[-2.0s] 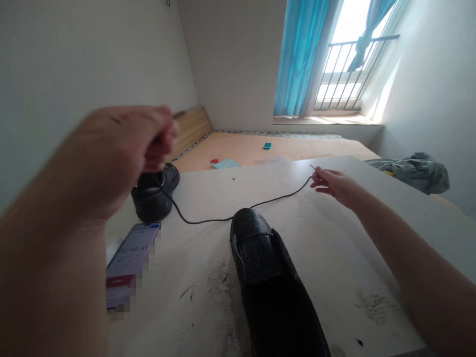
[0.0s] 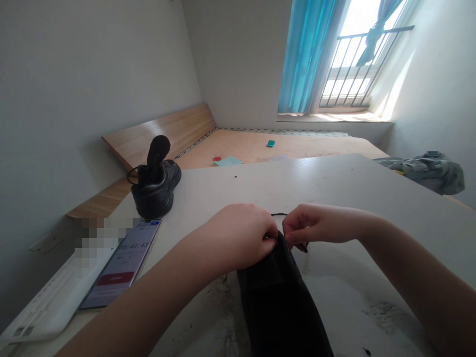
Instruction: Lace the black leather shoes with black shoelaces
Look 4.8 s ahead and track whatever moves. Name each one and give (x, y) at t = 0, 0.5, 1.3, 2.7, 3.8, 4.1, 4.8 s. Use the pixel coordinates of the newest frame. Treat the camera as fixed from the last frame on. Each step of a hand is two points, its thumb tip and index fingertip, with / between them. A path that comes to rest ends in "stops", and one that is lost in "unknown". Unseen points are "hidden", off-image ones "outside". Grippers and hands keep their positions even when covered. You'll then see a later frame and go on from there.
black shoelace: (279, 215) (295, 239) (282, 230) (226, 227) (229, 218) (236, 231) (236, 231)
black leather shoe: (278, 291) (278, 292) (274, 280) (269, 292) stops
left hand: (271, 240)/(269, 254) (273, 232)/(269, 244) (243, 213)/(247, 218) (232, 238)/(235, 237) (231, 237)/(244, 241) (244, 237)/(248, 242) (251, 238)/(251, 236)
right hand: (284, 243)/(297, 249) (280, 234)/(286, 237) (280, 199)/(292, 222) (255, 249)/(239, 248) (252, 227)/(252, 236) (248, 227)/(247, 231) (257, 212)/(250, 224)

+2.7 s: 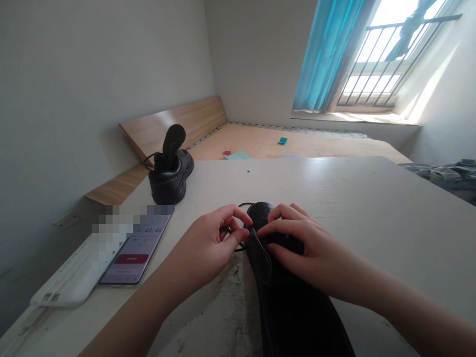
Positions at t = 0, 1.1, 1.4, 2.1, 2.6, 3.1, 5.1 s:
black shoelace: (242, 220) (246, 211) (254, 225) (255, 225) (252, 227) (249, 233) hidden
left hand: (249, 232)/(251, 231) (248, 231)/(260, 235) (263, 232)/(267, 238) (270, 234)/(270, 231) (265, 229)/(266, 229) (270, 233)/(274, 235) (266, 248)/(280, 210)
right hand: (273, 245)/(256, 242) (271, 223)/(271, 231) (268, 222)/(266, 226) (280, 208)/(272, 219) (267, 218)/(264, 219) (264, 232)/(265, 253) unknown

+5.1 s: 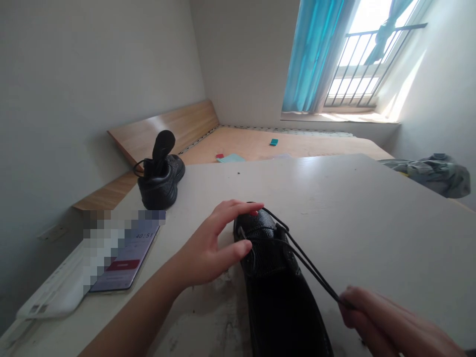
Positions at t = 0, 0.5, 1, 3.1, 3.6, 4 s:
black shoelace: hidden hidden (292, 230) (263, 229) (264, 230) (256, 230)
left hand: (250, 243)/(262, 207) (264, 262)/(265, 216) (254, 234)/(268, 218) (207, 214)/(196, 235) (227, 238)/(210, 258) (228, 246)/(218, 259)

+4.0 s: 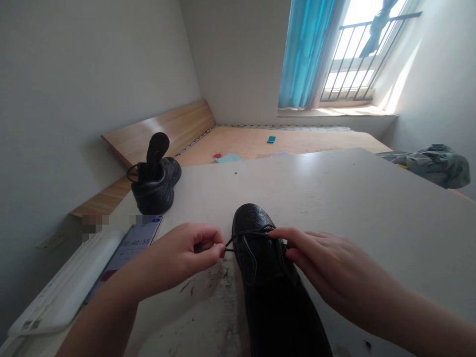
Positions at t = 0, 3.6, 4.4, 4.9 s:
black shoelace: (253, 233) (263, 237) hidden hidden
black leather shoe: (273, 282) (278, 294) (282, 294) (281, 301)
left hand: (225, 250)/(215, 265) (241, 237)/(244, 241) (254, 258)/(267, 233) (248, 257)/(268, 236)

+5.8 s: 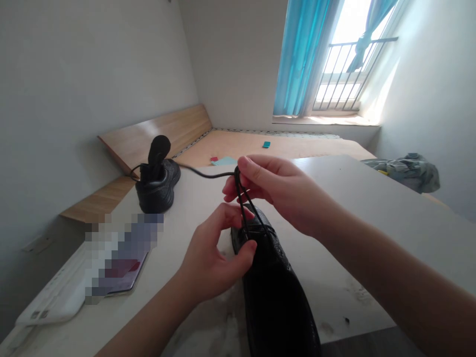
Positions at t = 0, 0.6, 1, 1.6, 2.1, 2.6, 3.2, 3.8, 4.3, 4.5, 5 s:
black shoelace: (247, 213) (240, 205) (256, 218) (255, 228) (256, 230) (257, 229) (258, 230) (260, 230) (260, 228) (262, 233) (252, 230)
black leather shoe: (272, 284) (272, 284) (272, 284) (272, 284) (272, 284) (272, 284) (272, 284) (270, 272) (267, 272) (269, 273) (263, 274)
left hand: (251, 240)/(248, 226) (236, 208)/(239, 231) (215, 198)/(213, 215) (120, 172)/(114, 182) (188, 199)/(177, 216) (228, 234)/(230, 249) (235, 245)/(232, 271) (249, 250)/(240, 263) (241, 247)/(242, 244) (241, 250)/(252, 244) (230, 245)/(243, 257)
right hand: (234, 158)/(241, 189) (238, 183)/(235, 185) (250, 178)/(244, 167) (314, 161)/(307, 160) (293, 229)/(293, 227) (335, 199)/(321, 198) (290, 249)/(303, 265) (284, 251)/(290, 266) (290, 246)/(276, 245) (287, 242)/(262, 231) (279, 240)/(266, 248)

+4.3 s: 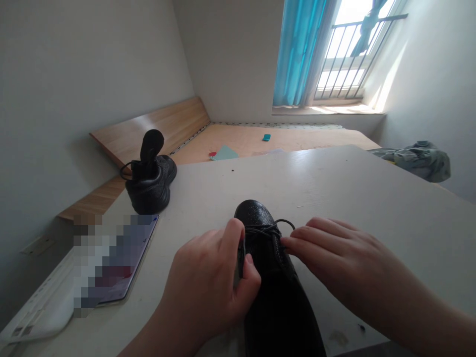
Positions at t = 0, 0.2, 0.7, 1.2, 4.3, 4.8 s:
black shoelace: (264, 230) (266, 235) (255, 232) (256, 233) hidden (273, 218)
black leather shoe: (274, 281) (276, 282) (269, 283) (272, 287) (287, 293) (286, 302)
left hand: (244, 253)/(244, 249) (243, 256)/(256, 248) (230, 251)/(246, 263) (235, 258)/(240, 267) (270, 274)/(259, 226) (269, 278)/(264, 223)
right hand: (300, 250)/(283, 249) (296, 246)/(267, 233) (286, 243)/(272, 252) (293, 258)/(270, 256) unknown

